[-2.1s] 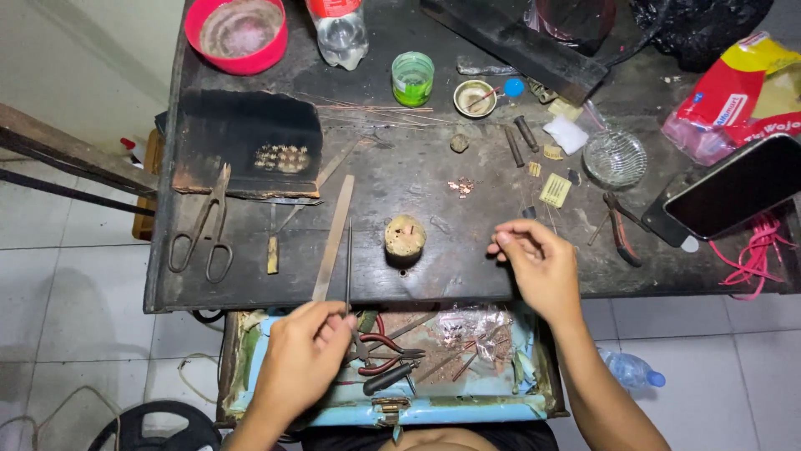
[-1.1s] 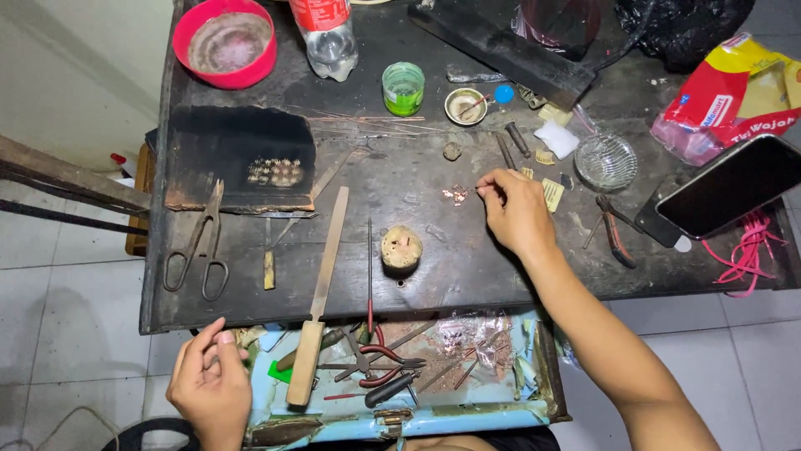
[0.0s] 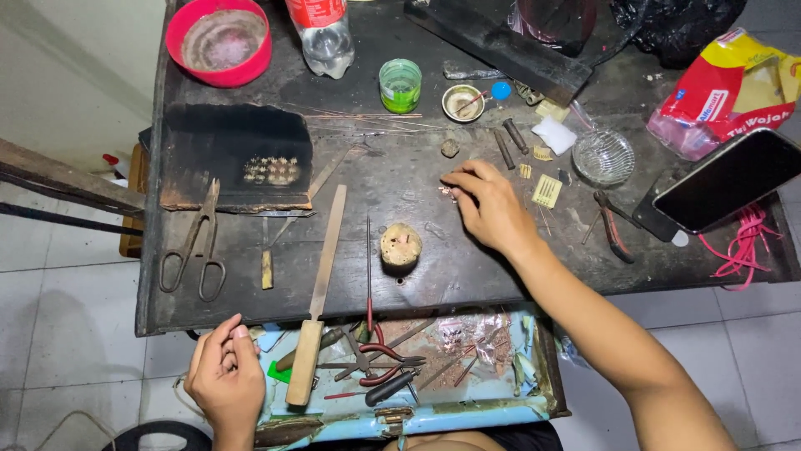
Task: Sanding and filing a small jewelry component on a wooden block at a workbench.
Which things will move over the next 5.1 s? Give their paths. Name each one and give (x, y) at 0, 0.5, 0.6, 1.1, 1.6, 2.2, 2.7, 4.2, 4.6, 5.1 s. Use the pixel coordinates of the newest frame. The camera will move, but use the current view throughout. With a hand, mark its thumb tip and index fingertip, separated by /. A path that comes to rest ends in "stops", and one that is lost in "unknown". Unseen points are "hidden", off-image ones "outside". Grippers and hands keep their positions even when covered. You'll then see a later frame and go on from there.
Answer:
pile of small copper pieces: (447, 192) hidden hidden hidden hidden (449, 235) (456, 245) (445, 242) stops
left hand: (238, 329)/(240, 319) (241, 329)/(241, 319) (240, 329)/(241, 319) (242, 331)/(242, 320) (242, 331)/(242, 320) (244, 327)/(240, 316) (245, 329)/(243, 315) (247, 330)/(241, 315) (246, 329)/(242, 315) (316, 353)/(269, 304)
right hand: (453, 190)/(443, 178) (436, 197)/(436, 190) (436, 199)/(436, 189) (445, 211)/(445, 198) (446, 230)/(444, 221) (447, 236)/(444, 222) (456, 256)/(452, 230) (452, 258)/(448, 246) (474, 270)/(448, 261) (447, 331)/(445, 324)

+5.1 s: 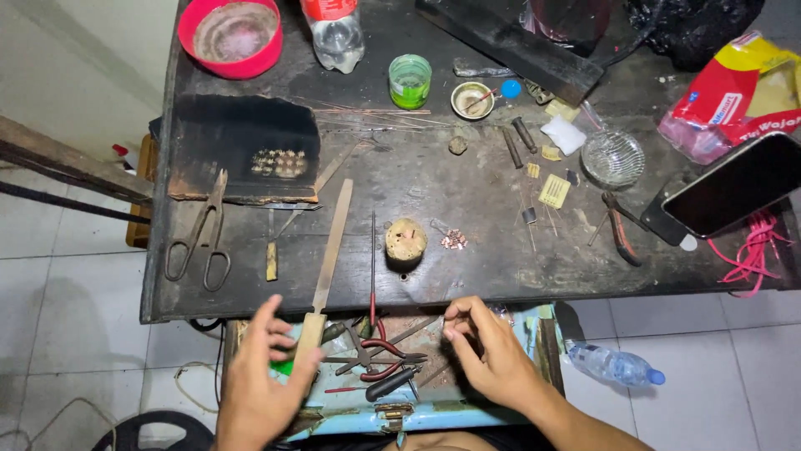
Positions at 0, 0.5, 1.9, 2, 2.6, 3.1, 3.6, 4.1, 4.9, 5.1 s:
large flat file with wooden handle: (323, 287) (326, 266) (526, 198) stops
metal shears with loop handles: (208, 231) (208, 231) (208, 231) (208, 231) (208, 231) (206, 237) (410, 313) (417, 327) stops
left hand: (318, 346)/(273, 296) (353, 364)/(317, 310) (333, 349)/(339, 328) (320, 354)/(319, 334) (265, 319)/(264, 307) (208, 268)/(187, 260) (405, 350)/(400, 339) (412, 361)/(406, 350) (415, 357)/(389, 364) (413, 358)/(390, 365)
right hand: (450, 329)/(448, 322) (460, 345)/(460, 339) (479, 354)/(475, 351) (478, 351)/(474, 349) (482, 297)/(487, 280) (435, 244)/(447, 215) (469, 251)/(485, 229) (462, 266)/(474, 244) (463, 271)/(470, 244) (464, 273)/(472, 244)

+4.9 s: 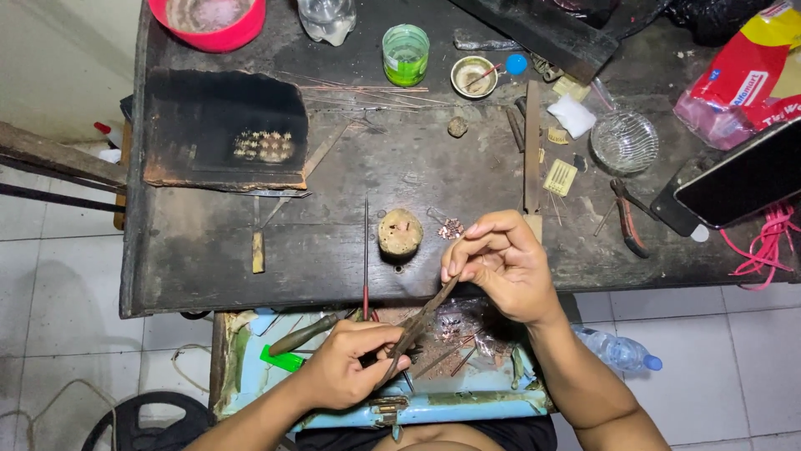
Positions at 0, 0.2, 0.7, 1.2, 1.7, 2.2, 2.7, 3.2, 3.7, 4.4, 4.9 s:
left hand: (411, 355)/(384, 362) (410, 356)/(385, 363) (409, 359)/(405, 348) (404, 357)/(395, 355) (404, 356)/(399, 358) (404, 364)/(397, 359) (403, 361)/(392, 357) (404, 360)/(400, 358) (405, 357)/(383, 367) (406, 375)/(410, 369) (405, 374)/(406, 376)

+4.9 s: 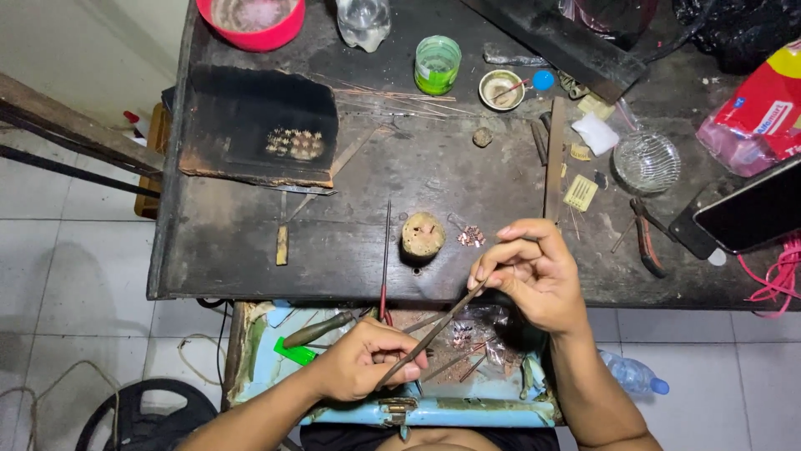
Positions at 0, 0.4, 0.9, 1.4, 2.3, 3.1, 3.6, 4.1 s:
metal shears with loop handles: (433, 333) (429, 342) (425, 333) (398, 379) (409, 365) (389, 369) stops
left hand: (423, 373)/(423, 375) (422, 385)/(427, 382) (417, 376)/(419, 377) (377, 398)/(360, 385) (415, 364)/(422, 335) (430, 274)/(410, 205) (441, 257)/(438, 207) (442, 260)/(438, 206)
right hand: (490, 274)/(504, 238) (489, 285)/(500, 252) (493, 279)/(504, 249) (477, 341)/(479, 307) (478, 261)/(477, 232) (424, 340)/(417, 337) (431, 321)/(420, 312) (407, 292)/(398, 319)

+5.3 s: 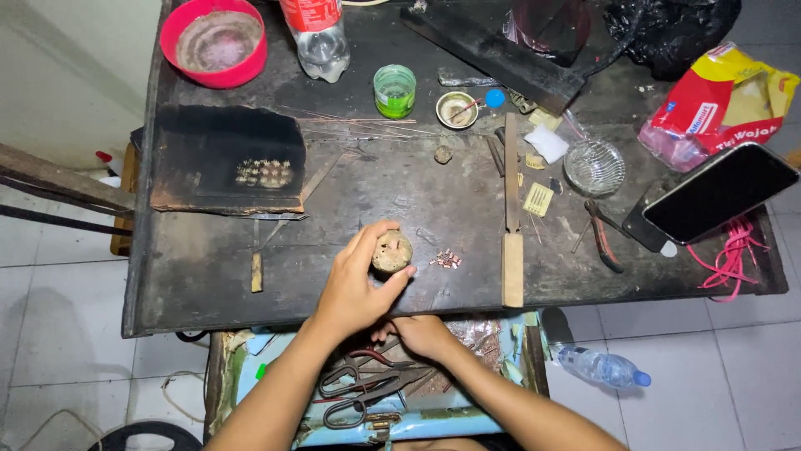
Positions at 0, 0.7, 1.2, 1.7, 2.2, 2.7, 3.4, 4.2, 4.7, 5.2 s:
left hand: (409, 271)/(397, 227) (414, 261)/(401, 230) (420, 263)/(394, 219) (416, 262)/(371, 233) (407, 260)/(374, 219) (392, 267)/(377, 214) (390, 272)/(373, 218) (396, 272)/(375, 221) (395, 271)/(375, 223) (399, 274)/(375, 216)
right hand: (385, 308)/(371, 324) (372, 310)/(366, 324) (389, 311)/(386, 309) (377, 312)/(373, 308) (380, 302)/(378, 298) (381, 305)/(376, 302) (380, 311)/(372, 308) (390, 320)/(381, 319) unknown

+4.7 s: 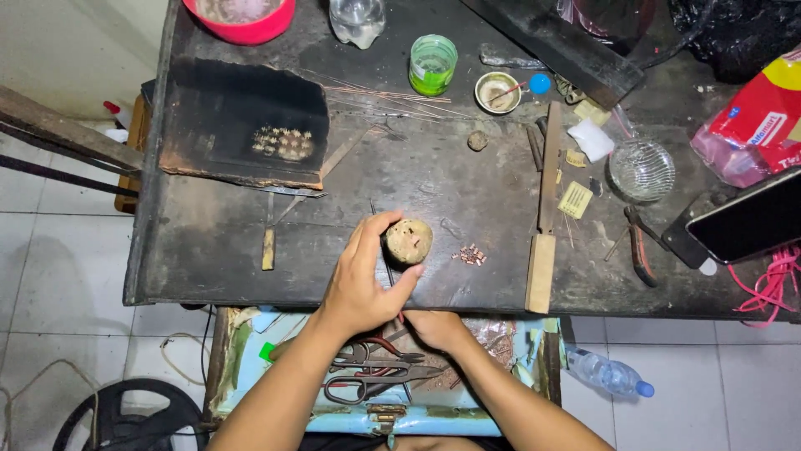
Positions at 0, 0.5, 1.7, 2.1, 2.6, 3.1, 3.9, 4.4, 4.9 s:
left hand: (418, 267)/(402, 214) (422, 271)/(403, 206) (417, 270)/(404, 206) (421, 275)/(400, 207) (418, 264)/(399, 203) (416, 269)/(400, 204) (417, 272)/(404, 204) (419, 272)/(394, 199) (419, 275)/(399, 204)

